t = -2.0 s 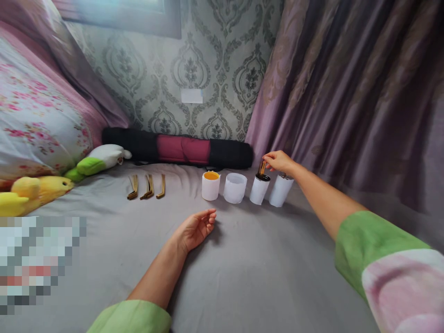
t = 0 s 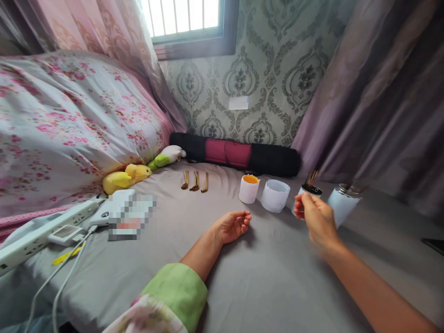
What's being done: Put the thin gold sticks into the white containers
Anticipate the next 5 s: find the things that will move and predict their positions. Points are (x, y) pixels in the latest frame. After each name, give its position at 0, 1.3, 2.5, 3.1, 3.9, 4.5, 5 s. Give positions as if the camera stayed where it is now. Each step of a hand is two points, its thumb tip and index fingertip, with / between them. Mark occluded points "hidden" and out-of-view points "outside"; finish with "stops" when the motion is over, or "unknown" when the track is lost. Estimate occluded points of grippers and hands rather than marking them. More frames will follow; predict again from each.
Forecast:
left hand: (247, 213)/(249, 213) (252, 213)/(251, 214) (214, 192)/(215, 192) (204, 184)/(207, 183) (206, 187)/(209, 187) (207, 190)/(208, 188) (208, 191)/(209, 189)
right hand: (302, 193)/(296, 200) (269, 220)/(270, 229) (270, 221)/(271, 229) (276, 221)/(277, 226) stops

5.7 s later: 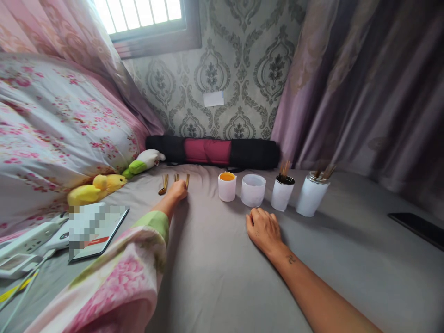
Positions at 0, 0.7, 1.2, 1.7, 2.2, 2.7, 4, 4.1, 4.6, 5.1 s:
thin gold stick: hidden hidden hidden (181, 189) (198, 189) (201, 192) (207, 204) (206, 203) (206, 196) (210, 186)

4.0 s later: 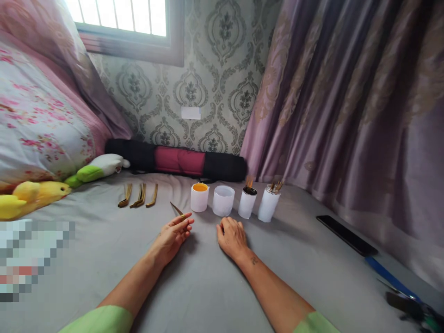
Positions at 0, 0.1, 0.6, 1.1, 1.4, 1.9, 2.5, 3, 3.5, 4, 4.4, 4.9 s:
thin gold stick: (180, 213) (178, 212) (179, 205) (184, 195) (190, 194) (203, 196) (214, 202) (215, 209) (214, 216) (220, 214) (221, 213) (221, 221)
left hand: (190, 222)/(192, 213) (191, 222)/(192, 214) (189, 219)/(191, 212) (190, 222)/(195, 214) (190, 222)/(197, 216) (193, 226)/(201, 219) (194, 230)/(202, 226) (193, 232)/(202, 228) (193, 234)/(201, 231) (196, 233)/(203, 232) (204, 237)/(208, 231) (205, 241)/(210, 237)
right hand: (221, 225)/(223, 229) (220, 226)/(222, 229) (219, 226)/(221, 230) (219, 225)/(220, 228) (220, 223)/(219, 225) (219, 219)/(216, 216) (211, 221)/(211, 215) (207, 223)/(208, 214) (208, 220)/(207, 219) (211, 219)/(209, 218) (215, 216)/(214, 218) (217, 221)/(216, 222)

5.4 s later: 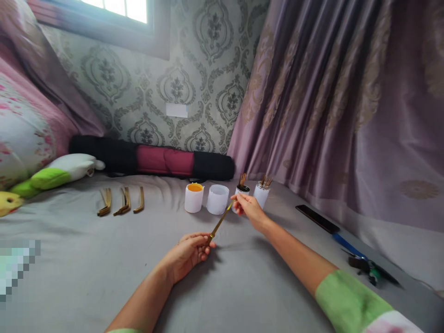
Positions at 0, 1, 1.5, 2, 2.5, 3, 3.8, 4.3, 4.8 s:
thin gold stick: (221, 220) (244, 193) (257, 172) (253, 172) (251, 178) (249, 181) (247, 182) stops
left hand: (210, 239)/(213, 235) (197, 229)/(199, 226) (194, 228)/(197, 225) stops
right hand: (236, 193)/(232, 200) (260, 173)/(259, 174) (272, 151)/(271, 153) (262, 152)/(263, 155) (256, 157)/(256, 160) (251, 163)/(251, 166) (248, 169)/(247, 172) (247, 173)/(246, 175) (246, 175)/(246, 178)

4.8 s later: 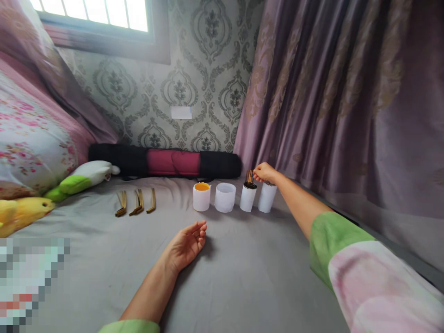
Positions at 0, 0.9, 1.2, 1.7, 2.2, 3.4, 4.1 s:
right hand: (252, 172)/(252, 176) (252, 171)/(252, 175) (252, 171)/(253, 174) (255, 168)/(255, 171) (260, 158)/(259, 164) (249, 179)/(248, 185) (221, 213)/(223, 223)

